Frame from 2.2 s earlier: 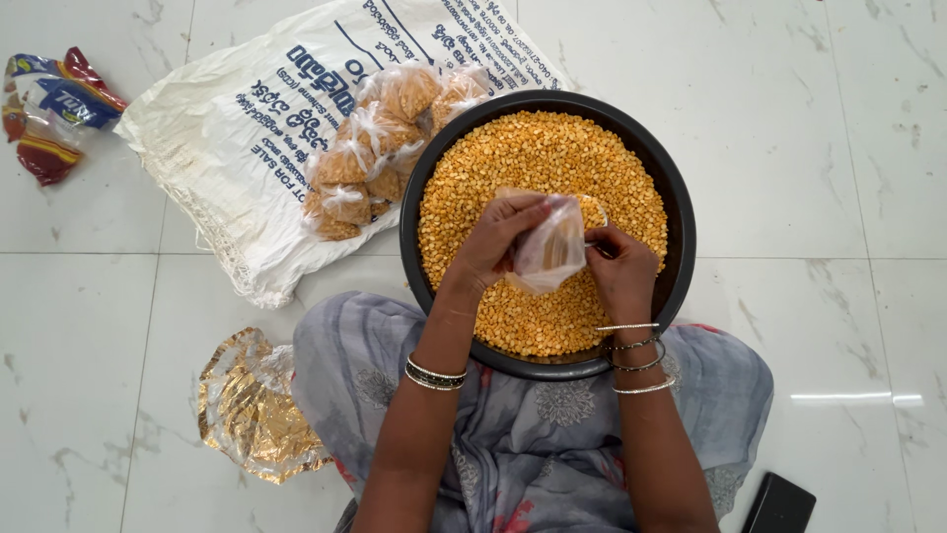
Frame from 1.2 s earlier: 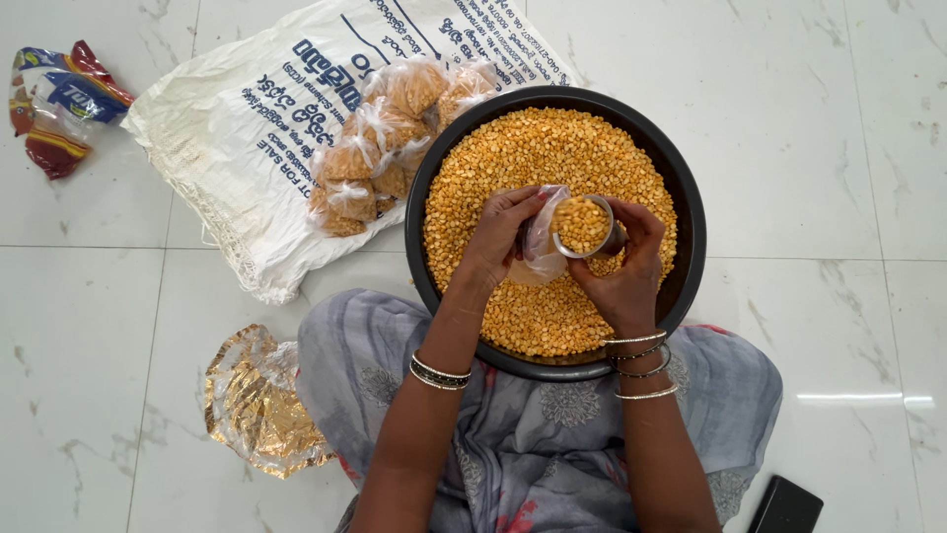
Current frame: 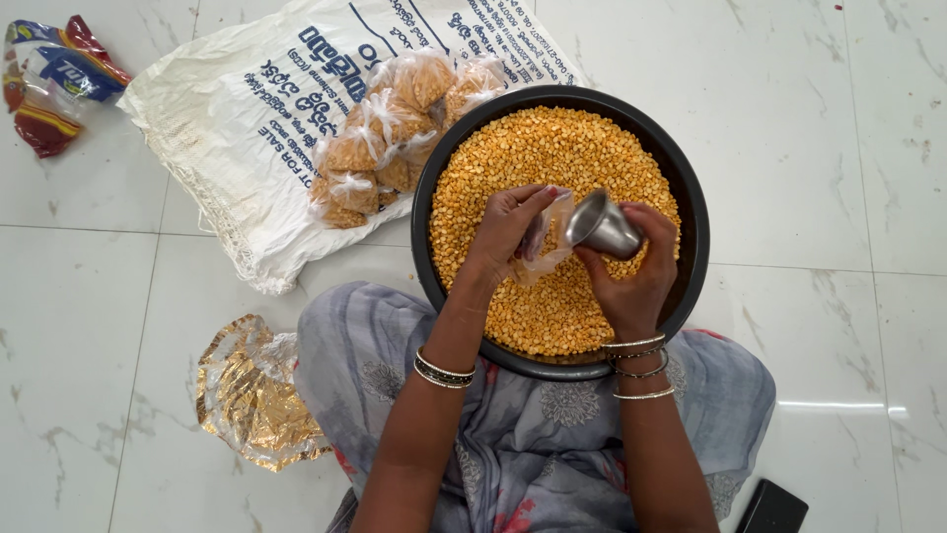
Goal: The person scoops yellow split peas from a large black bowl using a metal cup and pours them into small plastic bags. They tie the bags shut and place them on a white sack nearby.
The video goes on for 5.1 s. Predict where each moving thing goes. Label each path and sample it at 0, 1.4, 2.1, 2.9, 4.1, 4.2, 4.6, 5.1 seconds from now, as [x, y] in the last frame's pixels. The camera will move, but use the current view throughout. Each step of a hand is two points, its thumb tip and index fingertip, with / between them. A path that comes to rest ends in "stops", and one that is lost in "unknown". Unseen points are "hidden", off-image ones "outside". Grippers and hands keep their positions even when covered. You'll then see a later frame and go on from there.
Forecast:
small steel cup: [602, 225] [579, 288] stops
small clear plastic bag: [543, 240] [555, 230] [597, 225] [579, 229] [582, 246] [583, 245] [589, 242] [592, 248]
left hand: [551, 192]/[565, 199] [520, 185]/[533, 175] [563, 207]/[567, 199] [544, 180]/[554, 195] [593, 228]/[584, 231] [595, 228]/[584, 231] [598, 233]/[589, 238] [590, 254]/[579, 244]
right hand: [572, 245]/[625, 209] [593, 232]/[607, 234] [646, 218]/[647, 215] [592, 243]/[596, 241] [589, 239]/[593, 232] [591, 239]/[599, 234] [593, 235]/[601, 236] [607, 226]/[609, 224]

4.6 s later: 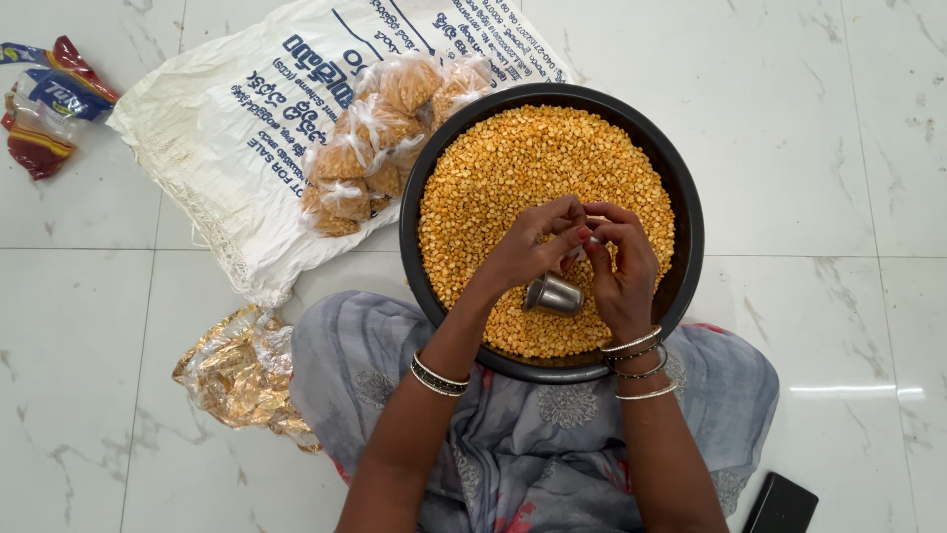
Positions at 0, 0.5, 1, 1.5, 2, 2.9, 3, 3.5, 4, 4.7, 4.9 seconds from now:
small clear plastic bag: [580, 241] [584, 247] [584, 251] [575, 247] [566, 243] [563, 242] [564, 242] [557, 245] [558, 246] [584, 225] [558, 191]
left hand: [589, 232]/[581, 237] [583, 253]/[572, 244] [581, 244]/[579, 234] [574, 230]/[565, 223] [560, 221]/[566, 210] [557, 215]/[557, 206] [556, 217]/[556, 206] [553, 213]/[552, 206] [538, 206]/[539, 205] [577, 220]/[582, 211] [553, 203]/[565, 194]
right hand: [584, 234]/[591, 235] [598, 224]/[600, 223] [592, 229]/[588, 226] [576, 240]/[590, 211] [574, 233]/[586, 218] [572, 231]/[581, 224] [575, 230]/[579, 225] [573, 239]/[575, 230] [563, 259]/[567, 253] [606, 221]/[616, 224] [600, 222]/[609, 226]

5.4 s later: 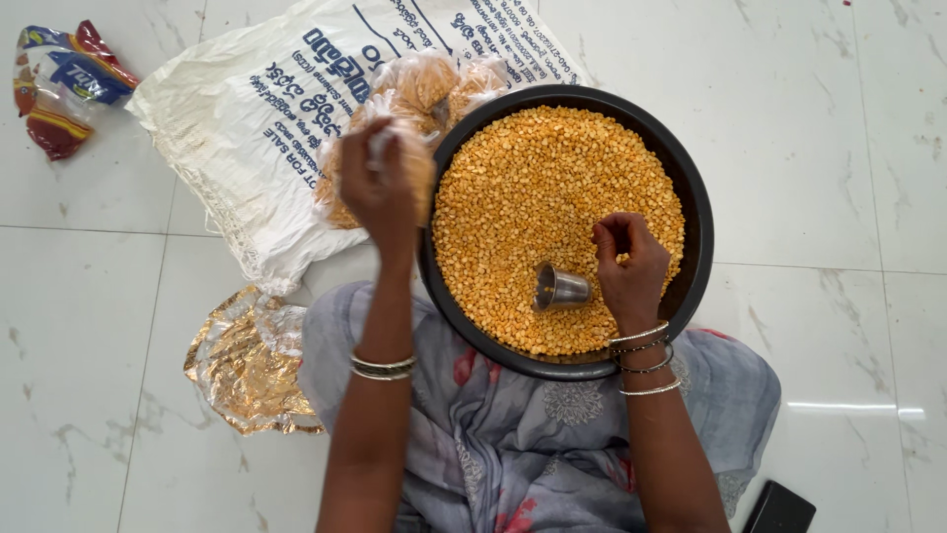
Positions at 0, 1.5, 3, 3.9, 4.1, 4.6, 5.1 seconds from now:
small clear plastic bag: [411, 175] [302, 166] [321, 165] [312, 167] stops
small clear plastic bag: hidden hidden [735, 260] [565, 147] [566, 148] [589, 173] [601, 165]
left hand: [387, 139]/[389, 129] [326, 172]/[310, 164] [330, 162]/[333, 145] [542, 161]/[554, 161] [548, 167]/[553, 163] [586, 207]/[588, 197] [552, 175]/[549, 174]
right hand: [596, 224]/[604, 226] [641, 223]/[648, 223] [763, 277]/[764, 281] [581, 210]/[583, 203] [587, 222]/[574, 203] [603, 204]/[614, 200] [589, 206]/[603, 196]

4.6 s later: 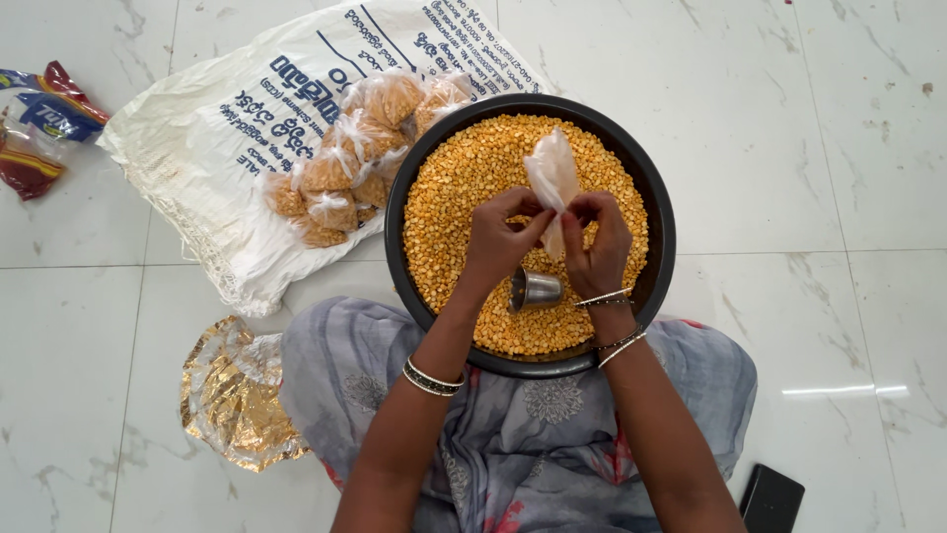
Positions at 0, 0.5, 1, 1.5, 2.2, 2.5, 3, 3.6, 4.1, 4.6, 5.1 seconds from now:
small clear plastic bag: [552, 181] [563, 173] [549, 155] [541, 147] [539, 138] [542, 142] [533, 143] [535, 185] [525, 212] [514, 214] [492, 180]
left hand: [552, 213]/[554, 204] [517, 184]/[515, 184] [544, 196]/[545, 196] [515, 178]/[513, 167] [535, 182]/[531, 181] [524, 176]/[518, 177] [532, 187]/[524, 187] [514, 178]/[525, 201] [499, 176]/[517, 189] [515, 179]/[531, 193] [455, 163]/[473, 155]
right hand: [567, 209]/[577, 205] [556, 213]/[567, 202] [574, 198]/[581, 191] [562, 198]/[568, 190] [561, 189]/[570, 184] [562, 190]/[571, 183] [574, 181]/[579, 177] [575, 194]/[575, 181] [575, 188]/[573, 183] [526, 228]/[525, 201] [516, 285]/[517, 257]

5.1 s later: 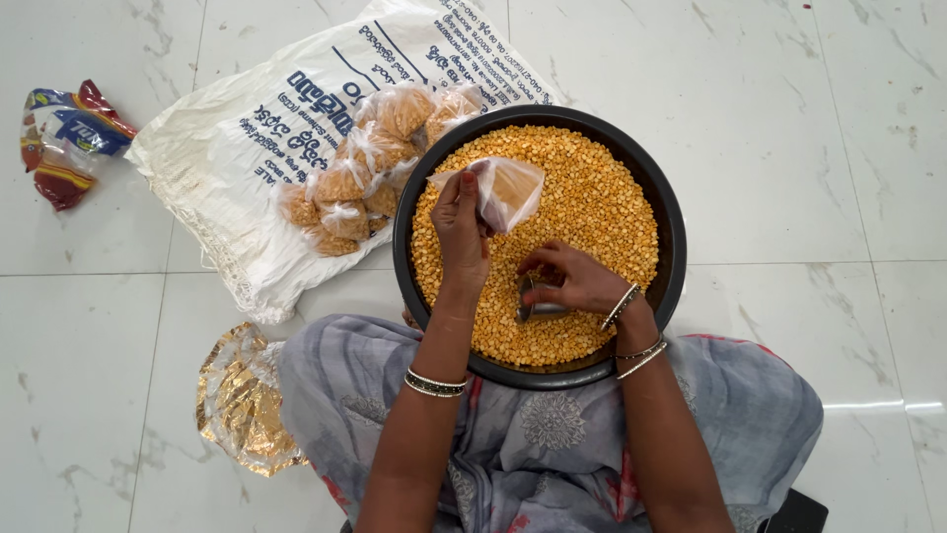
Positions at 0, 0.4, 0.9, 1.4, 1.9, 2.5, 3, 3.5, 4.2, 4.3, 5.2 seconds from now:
small steel cup: [542, 301] [538, 301] [546, 268] [570, 234] [560, 226] [573, 200] [587, 213] [552, 237] [533, 234] [531, 234] [570, 242]
small clear plastic bag: [503, 194] [511, 196] [516, 220] [523, 236] [524, 277] [526, 270] [532, 252] [519, 255] [516, 260] [516, 261] [525, 242]
left hand: [466, 178]/[485, 170] [472, 180]/[489, 171] [482, 185]/[495, 183] [504, 192]/[512, 196] [534, 227]/[540, 238] [530, 220]/[538, 229] [518, 204]/[528, 213] [515, 202]/[527, 211] stops
right hand: [526, 297]/[527, 269] [525, 304]/[530, 273] [538, 254]/[561, 247] [561, 229]/[577, 227] [559, 230]/[578, 230] [564, 222]/[591, 212] [567, 236]/[626, 195] [538, 262]/[568, 212] [533, 265]/[553, 225] [534, 265]/[550, 227] [566, 234]/[564, 219]

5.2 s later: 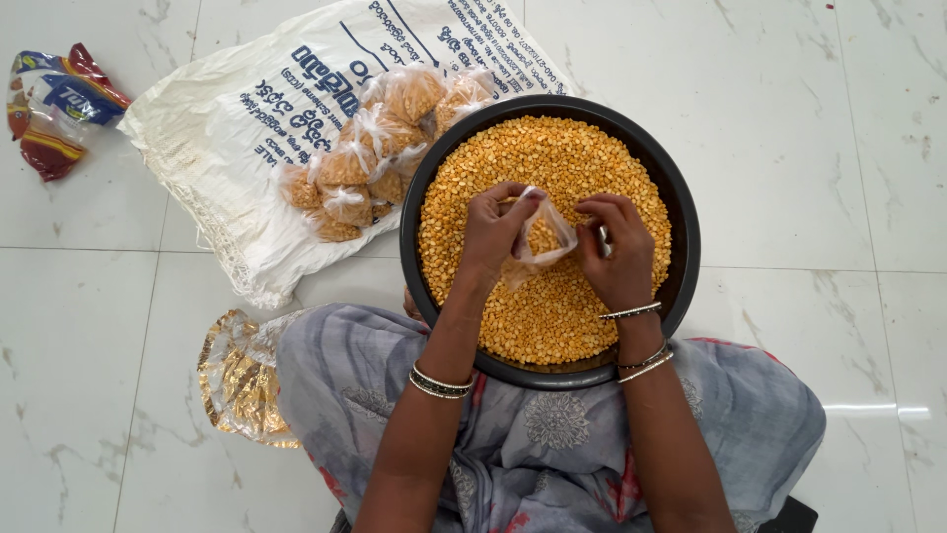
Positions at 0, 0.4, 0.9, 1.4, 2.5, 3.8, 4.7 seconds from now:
small steel cup: [599, 240] [579, 268] stops
small clear plastic bag: [539, 237] [534, 216] [560, 207] [574, 201] [543, 241] [559, 250] [564, 254]
left hand: [536, 198]/[541, 198] [512, 183]/[523, 183] [517, 193]/[527, 176] [537, 191]/[539, 178] [535, 187]/[539, 200] [566, 229]/[556, 232] [562, 243]/[554, 231]
right hand: [582, 229]/[580, 214] [561, 255]/[557, 235] [600, 207]/[610, 202] [620, 204]/[620, 200] [551, 262]/[554, 246] [577, 223]/[578, 218] [578, 224]/[578, 220]

